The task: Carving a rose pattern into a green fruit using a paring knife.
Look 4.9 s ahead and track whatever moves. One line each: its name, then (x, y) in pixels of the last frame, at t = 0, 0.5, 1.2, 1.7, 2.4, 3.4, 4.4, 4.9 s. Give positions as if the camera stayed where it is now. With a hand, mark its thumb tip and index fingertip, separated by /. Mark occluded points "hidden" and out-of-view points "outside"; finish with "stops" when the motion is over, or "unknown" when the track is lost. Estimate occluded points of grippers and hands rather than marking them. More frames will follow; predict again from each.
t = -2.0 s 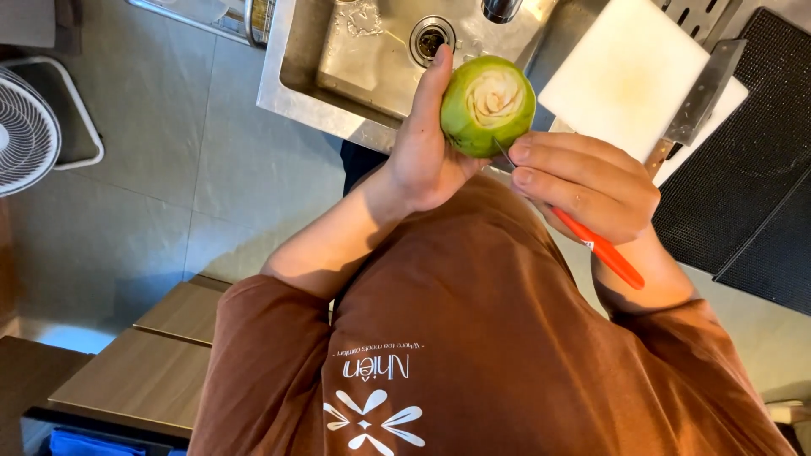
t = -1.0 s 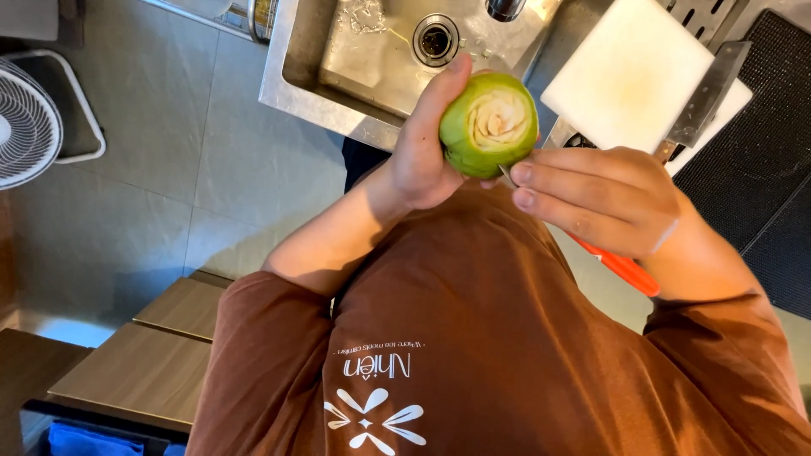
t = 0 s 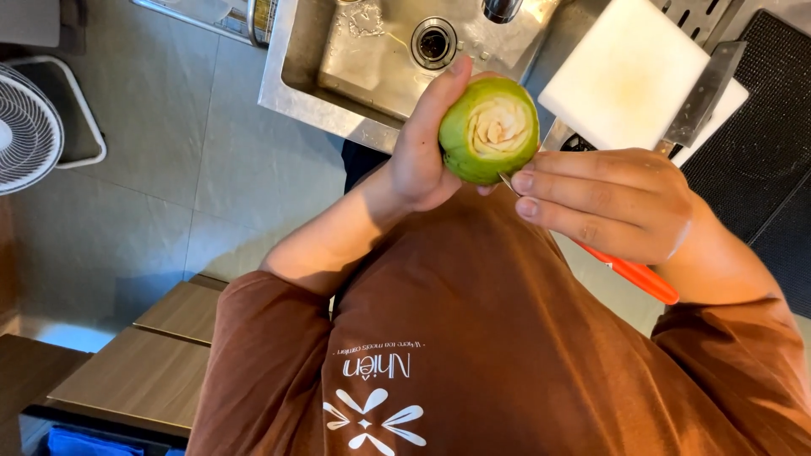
green fruit with carved rose: (488, 130) (488, 132) (485, 114) (485, 102) (486, 100) (486, 97) (487, 95) (478, 86)
orange-handled paring knife: (589, 247) (595, 245) (620, 218) (612, 178) (624, 142) (611, 155) (609, 156) (602, 146)
left hand: (450, 60)/(513, 104) (457, 58)/(517, 118) (447, 53)/(516, 73) (447, 55)/(505, 64) (453, 61)/(500, 57) (446, 54)/(497, 60) (439, 57)/(493, 57) (427, 54)/(477, 42)
right hand: (538, 213)/(522, 198) (543, 218)/(525, 195) (553, 177)/(559, 174) (569, 143)/(568, 127) (578, 120)/(569, 109) (576, 124)/(569, 109) (575, 125)/(568, 110) (562, 110)/(548, 105)

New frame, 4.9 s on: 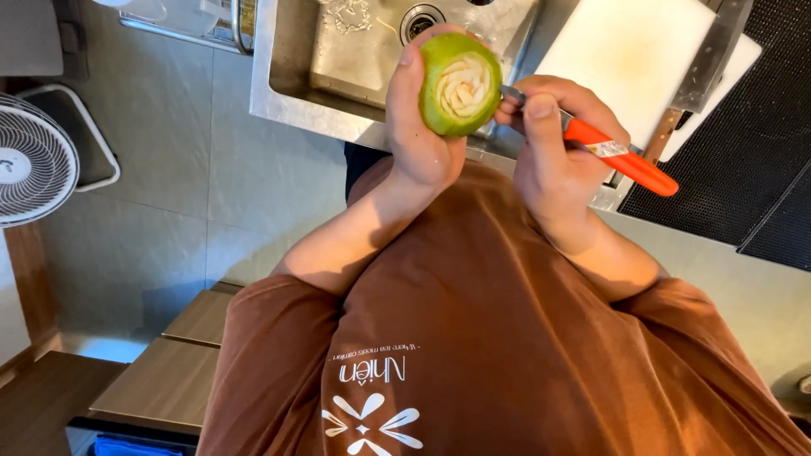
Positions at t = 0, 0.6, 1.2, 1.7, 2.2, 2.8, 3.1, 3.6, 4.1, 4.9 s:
green fruit with carved rose: (459, 84) (453, 84) (444, 77) (437, 75) (431, 75) (435, 76) (444, 81) (456, 99) (463, 102) (468, 121)
orange-handled paring knife: (588, 137) (582, 144) (572, 129) (569, 128) (566, 127) (574, 126) (614, 114) (613, 124) (634, 132) (633, 180)
left hand: (403, 56)/(454, 39) (393, 57)/(449, 39) (381, 64)/(432, 31) (377, 65)/(424, 31) (370, 78)/(417, 33) (374, 83)/(413, 33) (377, 73)/(428, 43) (401, 69)/(447, 46) (416, 70)/(466, 52) (421, 97)/(470, 64)
right hand: (543, 103)/(530, 98) (545, 111)/(533, 97) (531, 99)/(517, 89) (528, 103)/(513, 87) (523, 98)/(515, 81) (541, 98)/(525, 82) (593, 78)/(586, 57) (568, 79)/(573, 60) (594, 100)/(596, 82) (540, 139)/(550, 128)

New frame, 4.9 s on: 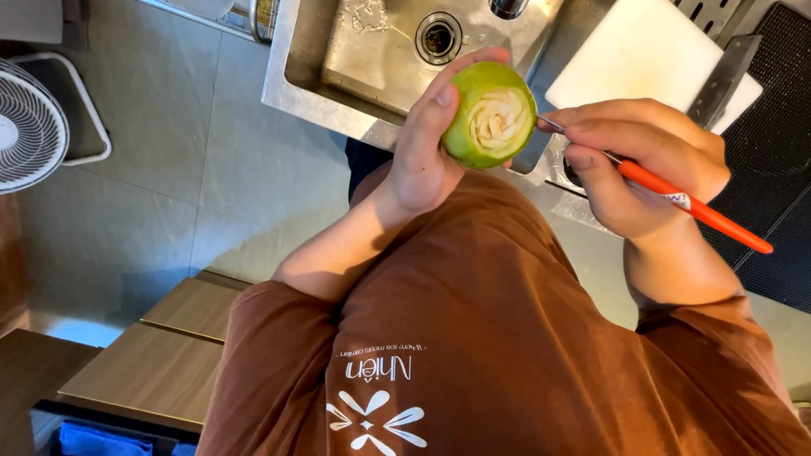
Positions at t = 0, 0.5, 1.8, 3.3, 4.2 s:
green fruit with carved rose: (489, 115) (491, 114) (471, 123) (470, 113) (496, 116)
orange-handled paring knife: (651, 181) (663, 173) (636, 187) (632, 182) (654, 208)
left hand: (445, 87)/(494, 60) (449, 87)/(497, 63) (425, 105)/(477, 82) (384, 106)/(468, 68) (457, 116)/(492, 80)
right hand: (562, 136)/(572, 125) (568, 133)/(577, 125) (546, 143)/(555, 136) (548, 139)/(552, 127) (582, 145)/(579, 141)

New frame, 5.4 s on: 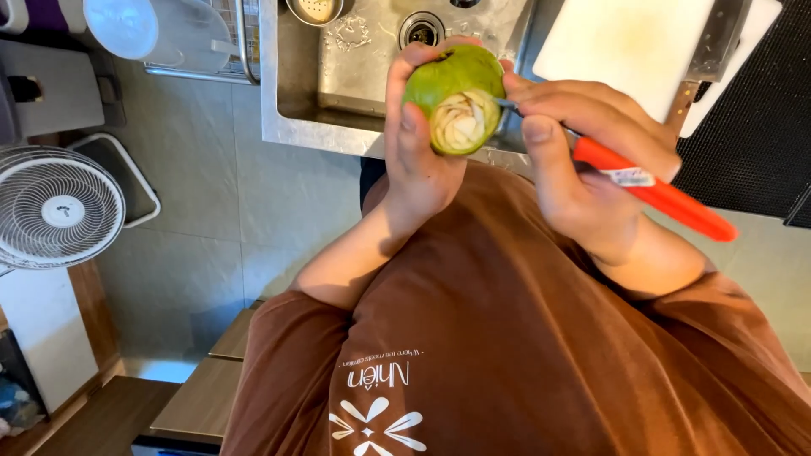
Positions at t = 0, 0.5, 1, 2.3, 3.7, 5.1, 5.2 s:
green fruit with carved rose: (455, 99) (478, 109) (479, 109) (461, 96) (474, 97) (478, 83) (480, 76)
orange-handled paring knife: (612, 166) (656, 180) (655, 174) (621, 166) (615, 172) (615, 163) (634, 153)
left hand: (407, 112)/(437, 63) (425, 85)/(469, 56) (430, 87)/(470, 60) (416, 116)/(449, 52) (414, 89)/(463, 45) (422, 85)/(459, 39) (414, 67)/(463, 29)
right hand: (530, 110)/(528, 106) (553, 129)/(568, 131) (542, 135)/(556, 125) (551, 118)/(550, 116) (544, 122)/(546, 112) (544, 113)/(545, 103) (571, 109)/(563, 96)

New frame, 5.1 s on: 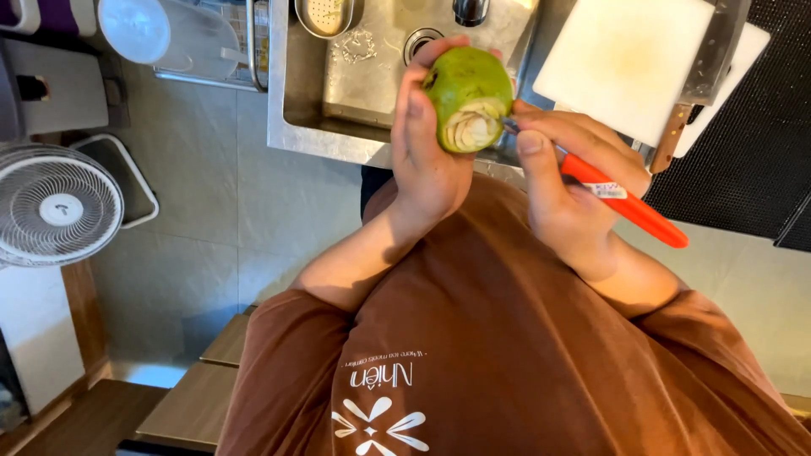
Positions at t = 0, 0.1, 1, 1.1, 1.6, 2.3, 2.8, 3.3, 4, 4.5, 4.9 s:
green fruit with carved rose: (468, 99) (470, 92) (509, 118) (510, 118) (510, 117) (503, 119) (495, 118) (496, 120) (498, 133) stops
orange-handled paring knife: (593, 180) (611, 172) (622, 184) (618, 181) (615, 179) (615, 186) (604, 191) (615, 171) (654, 127) (660, 124) (665, 120)
left hand: (413, 98)/(451, 56) (407, 80)/(456, 46) (472, 99)/(507, 73) (474, 100)/(505, 71) (478, 95)/(510, 68) (473, 100)/(503, 73) (474, 107)/(499, 76) (459, 102)/(486, 69) (452, 112)/(504, 79) (454, 107)/(503, 78) (451, 104)/(502, 78)
right hand: (528, 130)/(530, 120) (553, 127)/(547, 114) (549, 140)/(564, 130) (545, 141)/(560, 131) (543, 132)/(560, 126) (542, 140)/(556, 133) (532, 144)/(547, 138) (606, 97)/(599, 97) (574, 122)/(570, 112) stops

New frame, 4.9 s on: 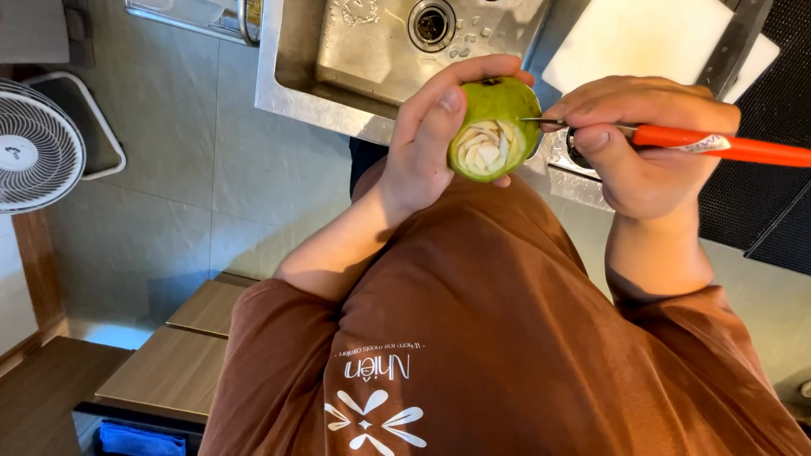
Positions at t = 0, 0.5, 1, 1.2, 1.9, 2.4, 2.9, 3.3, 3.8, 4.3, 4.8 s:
green fruit with carved rose: (494, 128) (494, 127) (491, 118) (491, 115) (486, 112) (490, 112) (495, 120) (491, 110) (483, 112) stops
orange-handled paring knife: (672, 137) (678, 135) (675, 124) (674, 138) (656, 121) (654, 147) (657, 105) (653, 171) (658, 152) (640, 156) (658, 164)
left hand: (449, 92)/(506, 70) (458, 90)/(505, 72) (458, 92)/(494, 65) (457, 92)/(488, 61) (443, 89)/(480, 57) (452, 94)/(483, 61) (453, 99)/(494, 67) (446, 80)/(490, 54) (424, 68)/(490, 52) (421, 66)/(486, 50) (433, 65)/(496, 50)
right hand: (579, 125)/(577, 113) (570, 115)/(575, 116) (586, 110)/(580, 102) (567, 111)/(565, 111) (571, 112)/(559, 106) (574, 120)/(568, 111) (589, 107)/(571, 107) (598, 134)/(595, 122) (602, 135)/(586, 113) (565, 134)/(563, 122) (563, 133)/(568, 128)

